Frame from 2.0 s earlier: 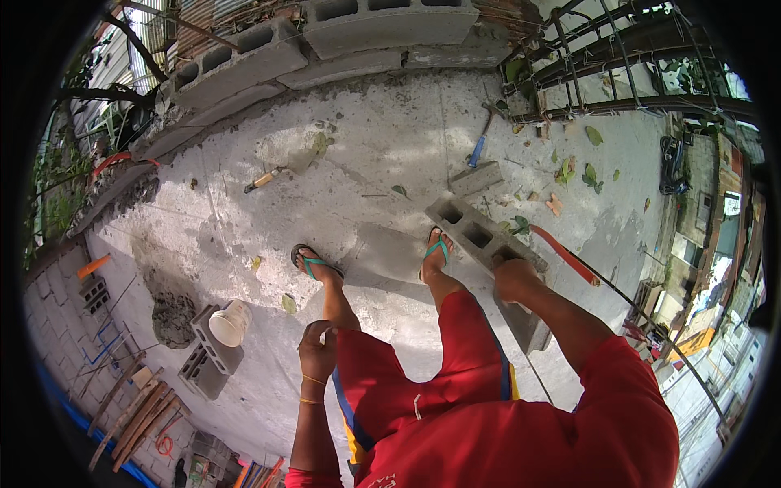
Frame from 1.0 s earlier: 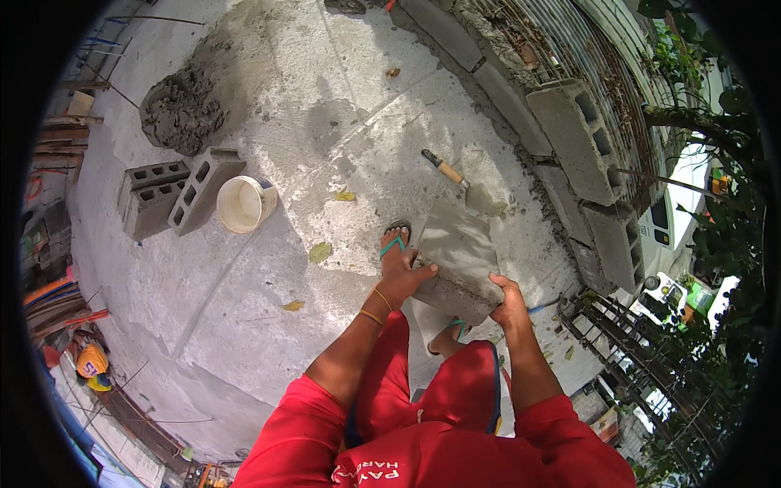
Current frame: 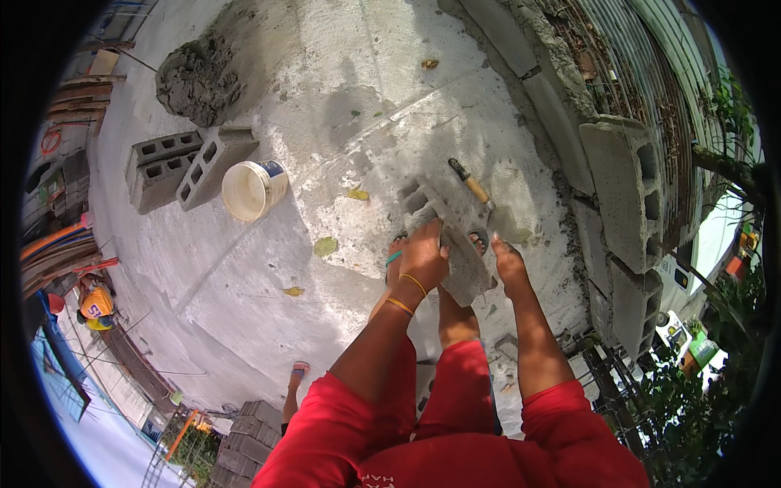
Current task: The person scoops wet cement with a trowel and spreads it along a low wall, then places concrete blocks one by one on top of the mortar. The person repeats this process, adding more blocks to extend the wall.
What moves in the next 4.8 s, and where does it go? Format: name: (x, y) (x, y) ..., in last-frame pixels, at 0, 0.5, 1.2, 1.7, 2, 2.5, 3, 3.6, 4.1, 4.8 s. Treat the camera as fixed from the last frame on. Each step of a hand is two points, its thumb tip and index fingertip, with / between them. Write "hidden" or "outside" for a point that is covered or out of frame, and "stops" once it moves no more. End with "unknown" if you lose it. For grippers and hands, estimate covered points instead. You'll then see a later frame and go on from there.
gray hollow concrete block: (444, 242) (457, 228) (465, 254) (507, 237) (681, 100) (618, 6) (586, 32) (581, 43) stops
left hand: (446, 251)/(437, 223) (470, 254)/(459, 232) (439, 222)/(420, 205) (446, 165)/(430, 153) outside outside outside outside outside outside
right hand: (489, 235)/(486, 248) (486, 230)/(488, 231) (504, 288)/(505, 280) (563, 310)/(560, 294) (705, 251)/(716, 198) (677, 89)/(671, 68) (640, 97)/(634, 77) (628, 98)/(626, 76) (623, 101)/(624, 82) (619, 109)/(623, 98)

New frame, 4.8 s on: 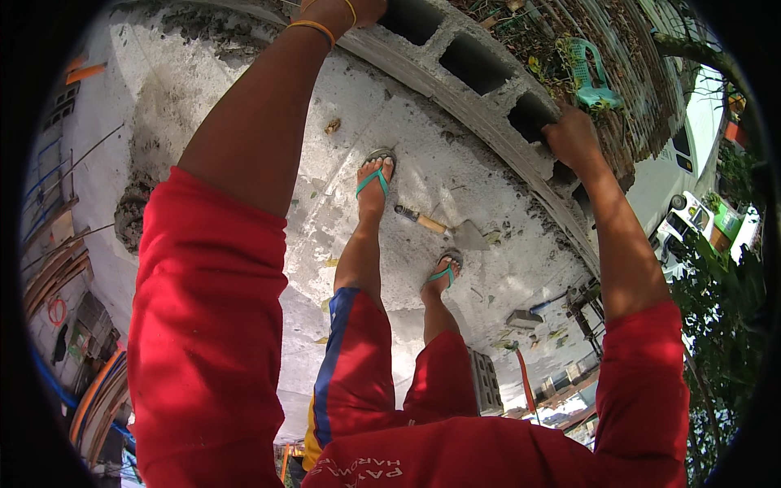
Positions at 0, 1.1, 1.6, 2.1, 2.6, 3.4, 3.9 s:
gray hollow concrete block: (470, 67) (473, 70) (465, 69) (464, 70) (494, 82) (469, 71) (450, 80)
left hand: (371, 8)/(351, 4) (350, 3)/outside (348, 2)/outside (350, 0)/outside (353, 9)/outside (348, 1)/outside (316, 29)/(346, 26)
right hand: (547, 125)/(553, 102) (558, 134)/(564, 108) (548, 129)/(553, 104) (544, 129)/(546, 104) (563, 90)/(571, 73) (550, 92)/(549, 95) (533, 118)/(550, 104)

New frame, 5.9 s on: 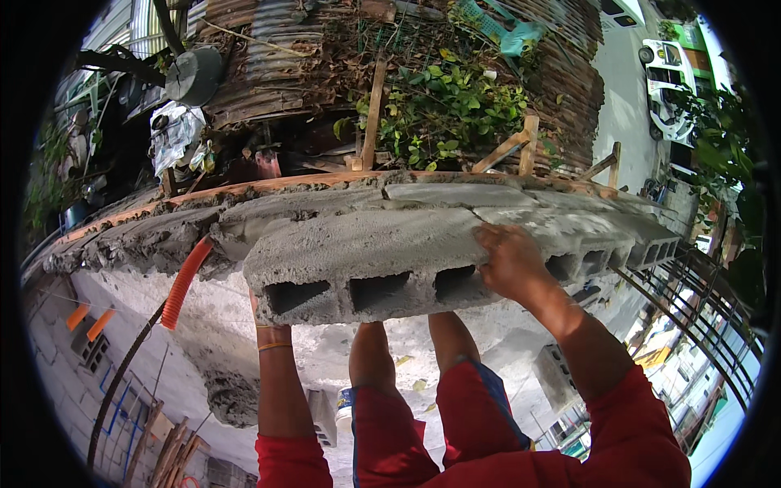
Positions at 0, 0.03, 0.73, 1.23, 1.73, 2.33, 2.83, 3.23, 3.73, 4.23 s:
gray hollow concrete block: (376, 268) (375, 268) (377, 261) (396, 245) (392, 238) (394, 231) (385, 231) (381, 240) stops
left hand: (253, 274)/(270, 257) (252, 275)/(270, 258) (255, 267)/(271, 252) (272, 255)/(281, 246) (273, 249)/(284, 239) (264, 248)/(282, 229) (341, 373)/(351, 367) (382, 388)/(380, 380) (366, 428)/(370, 425) (354, 438)/(356, 431)
right hand: (481, 264)/(478, 236) (482, 264)/(478, 236) (480, 257)/(476, 226) (488, 247)/(474, 215) (494, 240)/(477, 212) (494, 235)/(480, 210) (489, 233)/(484, 200) (495, 230)/(494, 203) (539, 369)/(540, 368) (533, 402)/(531, 401)

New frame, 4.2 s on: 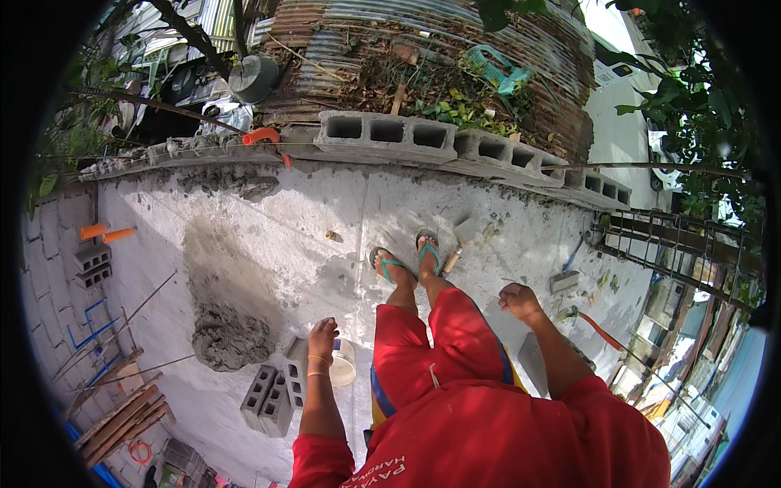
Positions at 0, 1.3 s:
left hand: (331, 321)/(335, 320) (378, 417)/(376, 419)
right hand: (502, 295)/(500, 297) (549, 375)/(549, 372)

